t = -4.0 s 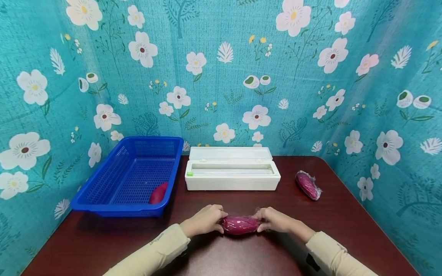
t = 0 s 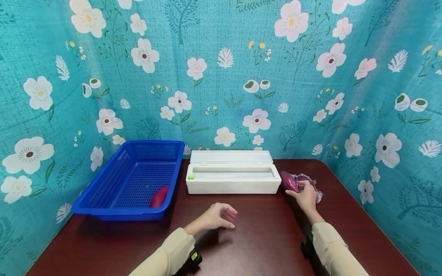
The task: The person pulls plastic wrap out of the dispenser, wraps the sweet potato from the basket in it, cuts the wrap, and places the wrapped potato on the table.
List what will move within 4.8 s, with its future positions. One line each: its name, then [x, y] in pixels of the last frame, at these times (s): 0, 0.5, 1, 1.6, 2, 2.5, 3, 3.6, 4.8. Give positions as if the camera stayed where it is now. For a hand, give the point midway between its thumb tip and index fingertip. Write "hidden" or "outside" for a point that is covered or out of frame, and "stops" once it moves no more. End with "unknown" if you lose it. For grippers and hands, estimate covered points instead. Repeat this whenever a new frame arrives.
left hand: [238, 222] [238, 225] [237, 211] [218, 178] [213, 176] [207, 175] [205, 176] [203, 175] [205, 166]
right hand: [297, 187] [294, 194] [295, 192] [276, 178] [270, 173] [270, 177] [270, 177] [272, 172] [268, 169]

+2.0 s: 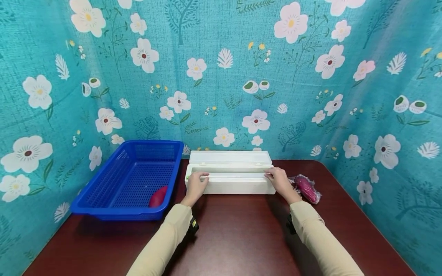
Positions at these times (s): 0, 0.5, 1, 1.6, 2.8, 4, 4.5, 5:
left hand: [212, 176] [206, 176] [204, 176] [202, 175] [205, 166] [200, 160] [201, 155] [200, 151]
right hand: [269, 174] [270, 178] [269, 177] [271, 173] [267, 169] [273, 161] [275, 158] [276, 152]

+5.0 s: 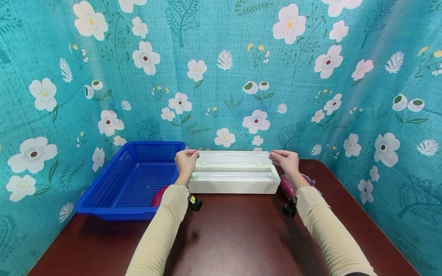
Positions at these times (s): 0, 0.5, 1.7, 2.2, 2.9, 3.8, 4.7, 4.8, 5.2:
clear plastic wrap sheet: [234, 163] [235, 160] [236, 155] [235, 151] [236, 148] [238, 150] [239, 192] [240, 199] [242, 219]
left hand: [201, 151] [201, 146] [201, 131] [200, 125] [199, 118] [199, 124] [197, 209] [197, 220] [200, 255]
right hand: [276, 152] [277, 146] [283, 134] [286, 127] [288, 119] [297, 121] [316, 189] [317, 200] [309, 232]

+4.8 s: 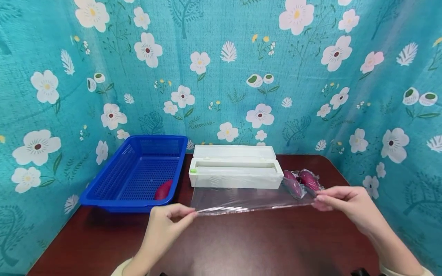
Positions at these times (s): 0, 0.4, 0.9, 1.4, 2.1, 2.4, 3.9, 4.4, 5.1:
clear plastic wrap sheet: [243, 195] [245, 215] [243, 224] stops
left hand: [200, 215] [203, 249] [203, 249] [203, 252] [203, 253] [203, 253] [171, 181] [164, 186] [164, 190]
right hand: [322, 197] [313, 229] [299, 243] [292, 247] stops

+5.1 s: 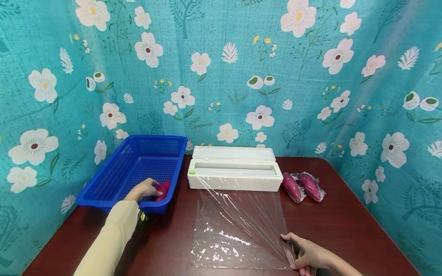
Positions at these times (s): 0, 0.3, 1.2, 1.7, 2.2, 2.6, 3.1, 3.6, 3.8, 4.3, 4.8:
purple sweet potato: [162, 190] [157, 184] [182, 162] [216, 189] [233, 214] [240, 228] [240, 233] stops
clear plastic wrap sheet: [240, 226] [240, 226] [241, 226] [241, 226] [242, 227] [242, 216] stops
left hand: [162, 191] [157, 182] [181, 159] [216, 184] [235, 212] [242, 225] [242, 229] [234, 221] [228, 223] [212, 247] [203, 264]
right hand: [289, 253] [290, 253] [290, 253] [290, 253] [290, 253] [290, 253] [289, 253] [290, 252] [290, 251] [290, 249] [296, 246]

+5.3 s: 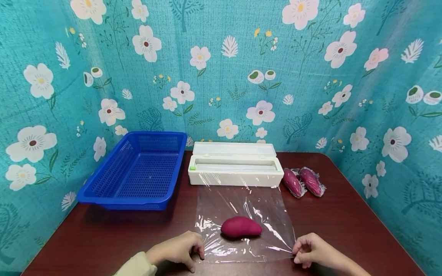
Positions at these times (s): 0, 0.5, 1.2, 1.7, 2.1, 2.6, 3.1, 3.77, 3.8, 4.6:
purple sweet potato: [241, 228] [241, 228] [241, 228] [241, 228] [241, 228] [241, 228] [241, 222] [241, 219] [241, 219] [239, 214]
clear plastic wrap sheet: [242, 212] [241, 214] [242, 212] [242, 210] [241, 209] [241, 207] [240, 204] [241, 200] [240, 200] [239, 197]
left hand: [202, 267] [204, 261] [207, 248] [206, 241] [202, 231] [205, 232] [209, 228] [213, 224] [213, 223] [211, 217]
right hand: [300, 259] [297, 254] [298, 245] [301, 242] [298, 236] [289, 232] [284, 225] [278, 225] [278, 225] [279, 216]

